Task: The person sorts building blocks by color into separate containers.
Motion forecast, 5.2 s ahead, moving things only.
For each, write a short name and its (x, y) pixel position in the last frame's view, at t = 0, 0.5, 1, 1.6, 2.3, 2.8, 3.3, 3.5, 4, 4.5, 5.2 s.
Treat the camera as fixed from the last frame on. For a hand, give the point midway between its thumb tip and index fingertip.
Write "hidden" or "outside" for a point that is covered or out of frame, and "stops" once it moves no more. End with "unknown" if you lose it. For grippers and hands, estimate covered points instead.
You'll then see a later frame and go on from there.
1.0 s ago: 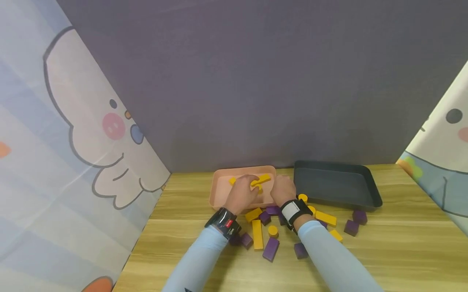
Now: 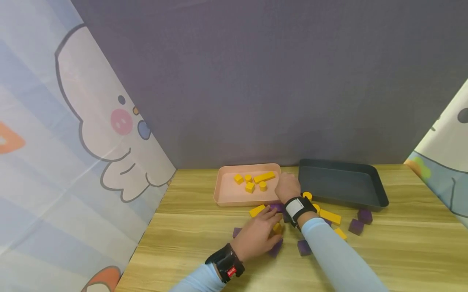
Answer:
yellow cylinder: (277, 229) hidden hidden hidden hidden (238, 185) (237, 185) (239, 186) (242, 189) stops
left hand: (284, 230) (289, 238) (286, 244) (284, 243) (271, 218) (244, 187) (241, 188) (242, 191) (244, 194) (240, 189) (208, 190)

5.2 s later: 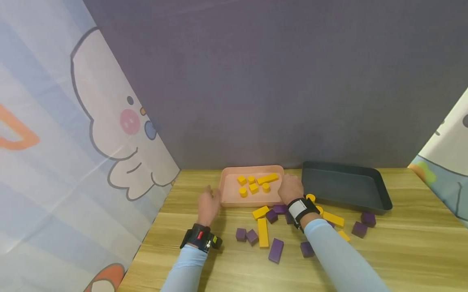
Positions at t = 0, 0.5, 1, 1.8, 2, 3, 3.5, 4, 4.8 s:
yellow cube: (344, 236) (344, 236) (344, 236) (344, 236) (344, 236) (344, 236) (342, 242) (341, 248) (307, 207)
right hand: (286, 188) (286, 189) (286, 188) (305, 182) (317, 194) (335, 248) (337, 250) (342, 254) (306, 212)

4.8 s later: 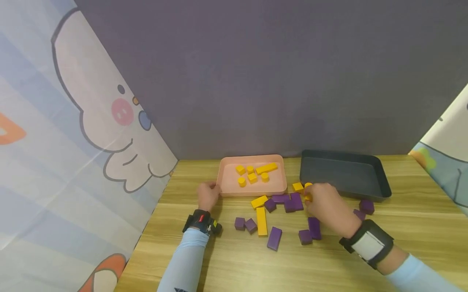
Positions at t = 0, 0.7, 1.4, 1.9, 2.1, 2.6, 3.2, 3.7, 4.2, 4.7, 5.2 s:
yellow cube: (307, 198) (273, 172) hidden hidden hidden (277, 175) stops
right hand: (307, 203) (276, 178) (275, 183) (275, 182) (276, 182) (286, 165) (317, 181) (339, 206) (333, 211) (326, 212) (330, 214)

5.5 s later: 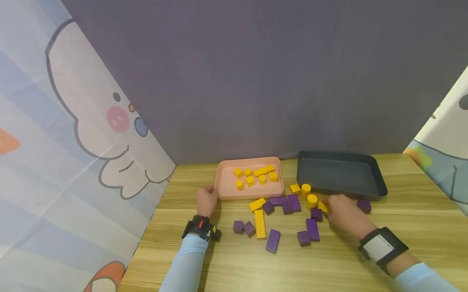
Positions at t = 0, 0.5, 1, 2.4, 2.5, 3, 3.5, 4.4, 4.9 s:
long yellow block: (324, 207) (324, 195) (282, 178) (248, 189) stops
right hand: (328, 216) (328, 204) (284, 182) (248, 192) (248, 192) (249, 192) (248, 193) (292, 181) (305, 205)

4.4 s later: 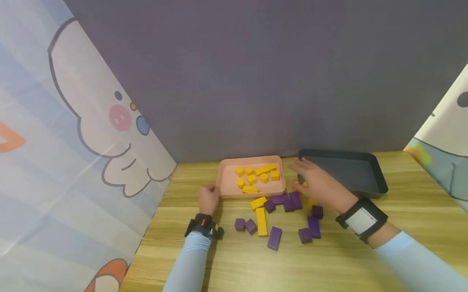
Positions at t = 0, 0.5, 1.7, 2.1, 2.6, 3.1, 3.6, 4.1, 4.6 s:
yellow cylinder: (312, 203) (312, 203) (316, 209) (314, 208) (293, 188) (271, 167) (258, 166) stops
right hand: (292, 178) (306, 202) (318, 212) (314, 211) (294, 193) (272, 171) (259, 166) (263, 165) (264, 164)

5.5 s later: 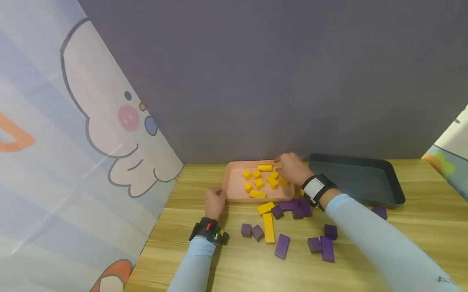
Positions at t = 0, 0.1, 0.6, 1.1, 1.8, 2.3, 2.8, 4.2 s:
yellow cylinder: (317, 195) (317, 195) (317, 195) (317, 197) (319, 201) (324, 207) (327, 207) (309, 190)
right hand: (276, 167) (280, 167) (306, 183) (315, 196) (318, 201) (323, 206) (332, 214) (312, 196)

